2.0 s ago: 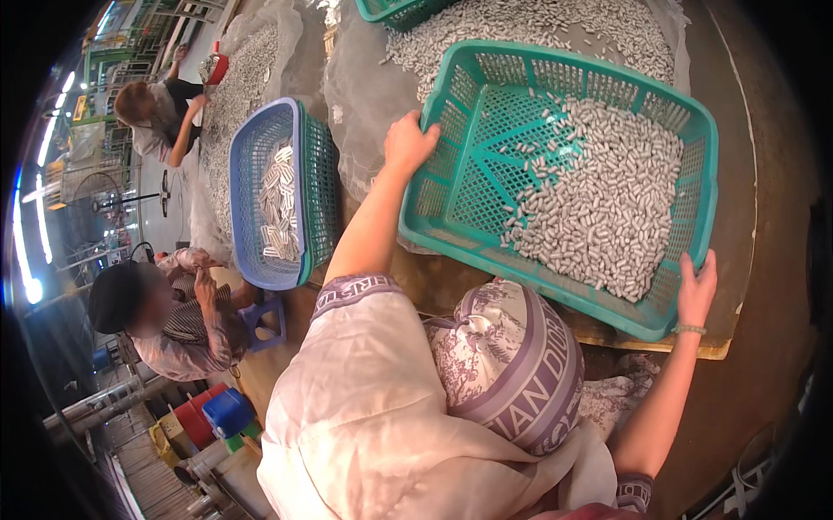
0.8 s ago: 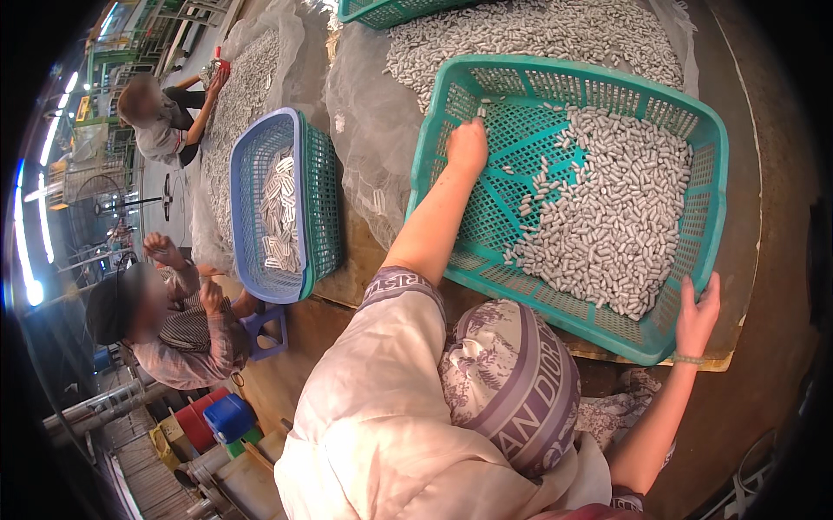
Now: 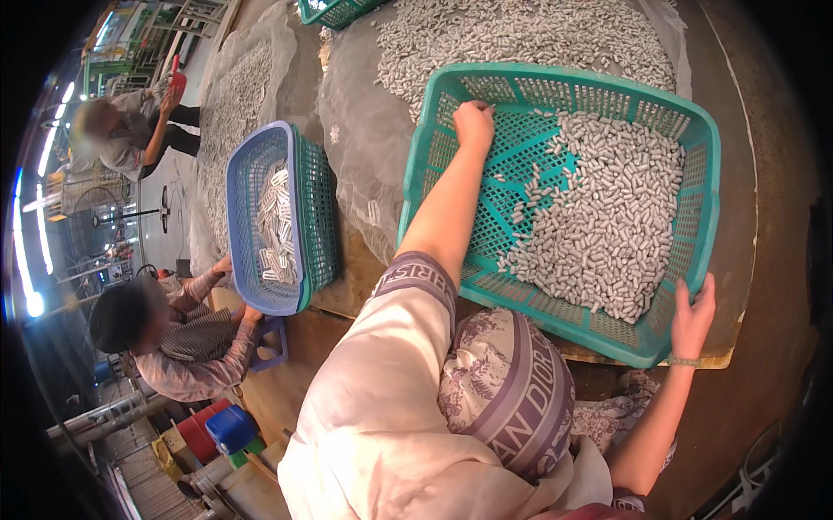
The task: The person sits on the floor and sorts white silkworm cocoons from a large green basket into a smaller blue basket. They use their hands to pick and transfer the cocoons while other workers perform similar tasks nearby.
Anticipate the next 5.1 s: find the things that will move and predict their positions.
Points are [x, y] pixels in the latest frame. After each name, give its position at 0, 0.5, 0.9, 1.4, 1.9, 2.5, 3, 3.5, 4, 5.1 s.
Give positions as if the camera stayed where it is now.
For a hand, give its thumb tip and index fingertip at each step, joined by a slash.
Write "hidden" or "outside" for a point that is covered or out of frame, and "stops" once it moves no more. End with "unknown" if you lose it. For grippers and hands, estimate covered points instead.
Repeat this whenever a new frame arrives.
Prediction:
left hand: [490, 108]/[484, 110] [529, 113]/[522, 111] [519, 108]/[514, 107] [438, 105]/[435, 100] [525, 112]/[520, 110] [559, 125]/[554, 117] [573, 130]/[569, 119] [551, 165]/[552, 155] [587, 216]/[594, 183] [547, 211]/[553, 173]

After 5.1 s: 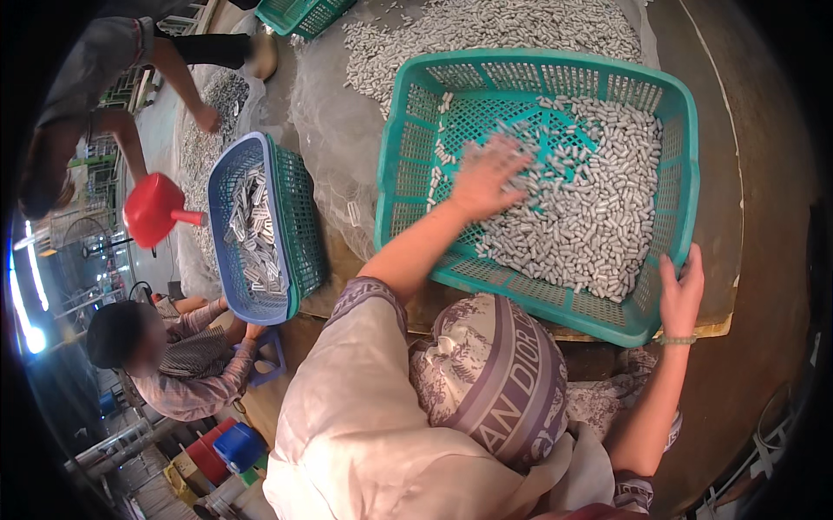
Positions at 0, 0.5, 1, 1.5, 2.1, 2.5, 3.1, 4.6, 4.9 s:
pile of white cocoons: [583, 205] [579, 212] [578, 210] [575, 221] stops
left hand: [525, 195]/[529, 157] [533, 241]/[558, 212] [583, 234]/[598, 198] [547, 127]/[545, 124] [544, 148]/[543, 142] [582, 178]/[571, 166] [585, 159]/[591, 156] [539, 107]/[534, 104] [579, 145]/[580, 142]

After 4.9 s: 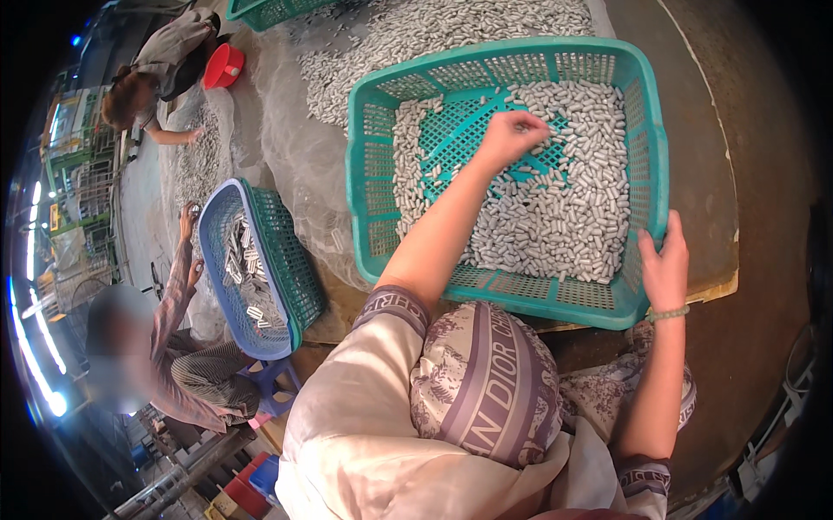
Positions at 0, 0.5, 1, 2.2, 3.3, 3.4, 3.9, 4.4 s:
left hand: [539, 132]/[540, 128] [556, 140]/[554, 137] [561, 174]/[559, 169] [572, 159]/[571, 157] [468, 158]/[464, 151] [470, 157]/[465, 152] [429, 161]/[422, 158] [425, 176]/[424, 173]

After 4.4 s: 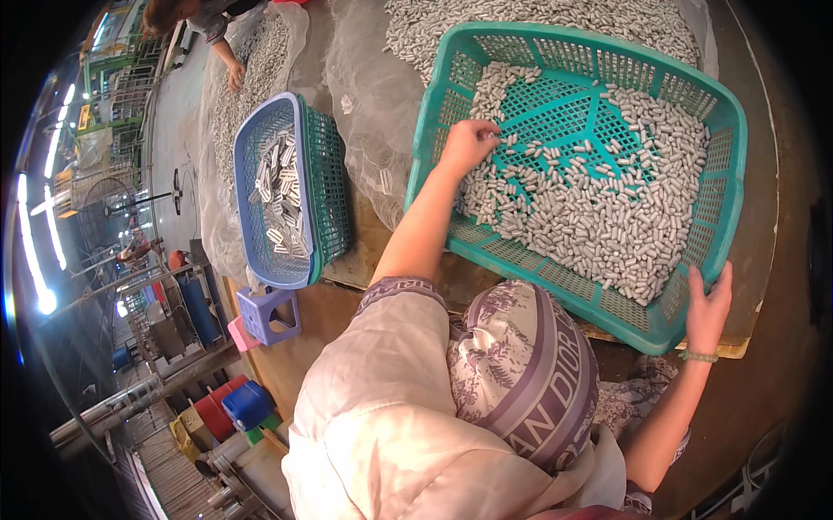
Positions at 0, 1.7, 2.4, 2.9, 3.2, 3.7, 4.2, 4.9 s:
left hand: [496, 141]/[495, 139] [485, 143]/[477, 130] [500, 177]/[487, 159] [474, 169]/[476, 146] [486, 159]/[483, 133] [543, 113]/[530, 89] [525, 99]/[521, 90] [495, 99]/[490, 98]

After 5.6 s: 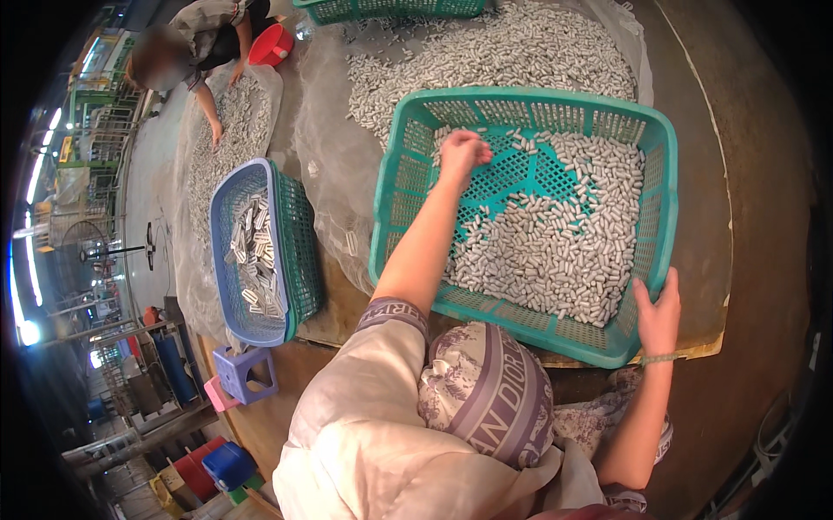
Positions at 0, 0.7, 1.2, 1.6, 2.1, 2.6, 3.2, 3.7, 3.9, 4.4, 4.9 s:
pile of white cocoons: [560, 247] [560, 247] [565, 250] [559, 240] [537, 224] [542, 225] [541, 227] [534, 222] [529, 218] [524, 212] [520, 212]
left hand: [481, 137]/[481, 138] [388, 134]/[383, 133] [566, 174]/[532, 133] [601, 309]/[624, 278] [503, 257]/[518, 220] [549, 214]/[567, 182] [578, 226]/[599, 203] [590, 231]/[611, 207] [514, 216]/[524, 182] [581, 208]/[594, 174] [575, 224]/[584, 191]
right hand: [640, 280]/[657, 268] [645, 280]/[662, 263] [646, 282]/[657, 271] [653, 275]/[661, 265] [663, 258]/[676, 246] [653, 266]/[660, 257] [653, 264]/[659, 256] [653, 266]/[659, 256] [654, 265]/[660, 256] [651, 264]/[659, 250] [670, 271]/[680, 260]

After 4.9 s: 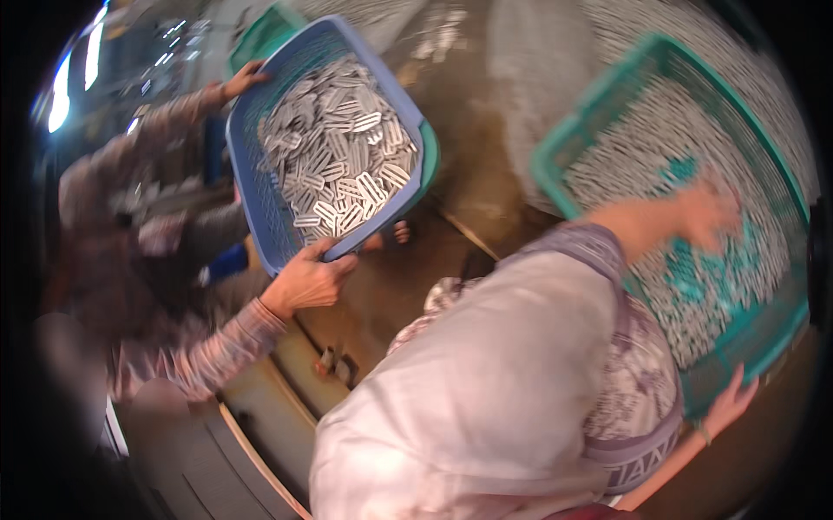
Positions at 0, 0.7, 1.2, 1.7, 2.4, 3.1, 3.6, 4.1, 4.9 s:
large green plastic basket: [677, 214] [702, 226] [698, 226] [700, 225] [694, 223] [688, 225] [690, 225] [691, 225] [698, 226]
pile of white cocoons: [677, 201] [689, 202] [673, 191] [681, 202] [690, 202] [682, 198] [680, 204] [672, 199] [700, 207]
left hand: [712, 255]/[734, 234] [716, 254]/[743, 246] [624, 202]/[607, 157] [606, 202]/[648, 167] [639, 199]/[670, 190] [634, 162]/[637, 133] [639, 176]/[623, 151] [592, 178]/[584, 153] [723, 253]/[750, 249]
right hand: [743, 363]/[750, 361] [741, 351]/[747, 348] stops

